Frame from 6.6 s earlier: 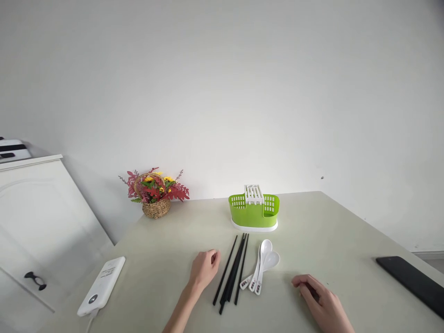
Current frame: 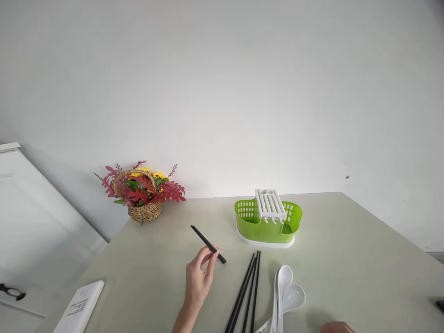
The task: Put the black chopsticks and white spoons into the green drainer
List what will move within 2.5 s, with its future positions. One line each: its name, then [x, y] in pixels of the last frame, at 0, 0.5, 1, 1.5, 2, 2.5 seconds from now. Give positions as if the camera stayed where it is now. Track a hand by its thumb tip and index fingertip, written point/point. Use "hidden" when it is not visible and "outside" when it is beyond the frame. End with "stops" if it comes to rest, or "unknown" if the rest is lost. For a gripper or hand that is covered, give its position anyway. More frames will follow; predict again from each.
pair of black chopsticks: [209, 244] [235, 265] [235, 250] [257, 185] [249, 203] [246, 204]
left hand: [218, 256]/[220, 250] [232, 272]/[241, 277] [233, 264]/[235, 262] [226, 257]/[231, 259] [228, 259]/[233, 263] [229, 261]/[233, 270]

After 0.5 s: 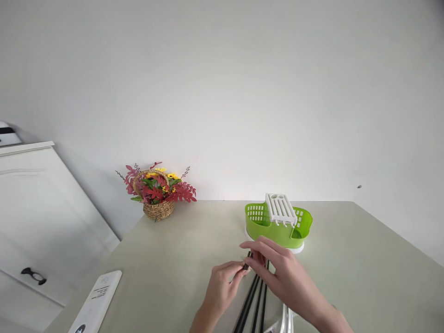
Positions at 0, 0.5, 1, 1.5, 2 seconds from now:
pair of black chopsticks: [248, 260] [247, 246] [271, 186] [260, 204] [259, 204]
left hand: [244, 267]/[253, 273] [244, 260]/[245, 260] [237, 254]/[241, 257] [239, 256]/[243, 261] [240, 258]/[243, 267]
right hand: [250, 258]/[243, 251] [257, 225]/[255, 233] [296, 160]/[292, 169] [260, 181]/[264, 189] [271, 199]/[269, 200]

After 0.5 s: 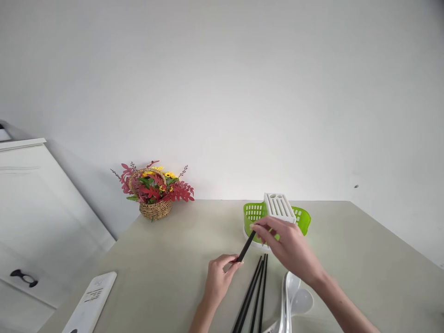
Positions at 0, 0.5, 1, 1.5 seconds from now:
pair of black chopsticks: [246, 247] [271, 185] [259, 204] [258, 204]
left hand: [242, 261]/[244, 260] [236, 255]/[240, 258] [237, 257]/[242, 262] [238, 259]/[241, 268]
right hand: [257, 225]/[255, 234] [296, 159]/[292, 168] [259, 181]/[263, 189] [270, 199]/[268, 200]

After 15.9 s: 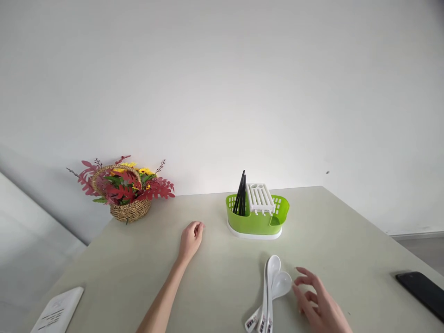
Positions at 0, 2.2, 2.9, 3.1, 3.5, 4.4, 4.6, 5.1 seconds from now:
white soup spoon: [271, 289] [318, 281] [246, 203] [242, 208] [242, 215] stops
white soup spoon: [265, 292] [265, 292] [246, 288] [246, 287] [234, 286] [212, 282] [206, 238] [230, 197]
left hand: [203, 224]/[204, 230] [254, 264]/[250, 275] [250, 264]/[244, 276] [251, 265]/[245, 277] [241, 255]/[235, 274] [211, 250]/[214, 271] [195, 247]/[211, 253] [202, 248]/[208, 252]
right hand: [295, 287]/[295, 275] [346, 280]/[344, 285] [255, 198]/[253, 200] [251, 204]/[247, 208] [242, 214]/[241, 213] [204, 245]/[214, 252] [215, 206]/[219, 215] [236, 186]/[237, 188]

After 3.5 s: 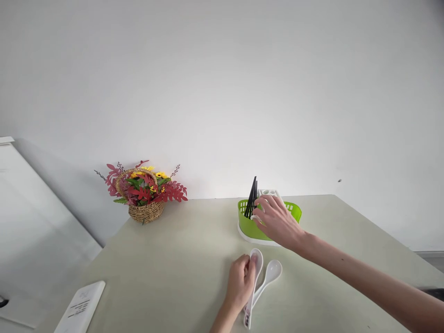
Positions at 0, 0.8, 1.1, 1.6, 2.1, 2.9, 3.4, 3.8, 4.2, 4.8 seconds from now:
white soup spoon: [253, 282] [231, 277] [226, 235] [246, 198] [241, 212] [246, 217] stops
white soup spoon: [264, 285] [264, 285] [264, 285] [264, 285] [264, 285] [264, 285] [245, 250] [243, 188] [242, 202] [237, 207]
left hand: [255, 256]/[250, 274] [226, 249]/[228, 270] [210, 245]/[225, 253] [217, 247]/[223, 251] [217, 248]/[221, 252] [220, 248]/[222, 252] stops
right hand: [256, 216]/[254, 215] [220, 243]/[229, 251] [231, 206]/[234, 215] [252, 188]/[252, 190] [251, 213]/[246, 214] [276, 266]/[277, 266] [266, 233]/[267, 239] [262, 182]/[262, 181] [246, 198]/[247, 198] [235, 211]/[236, 204]

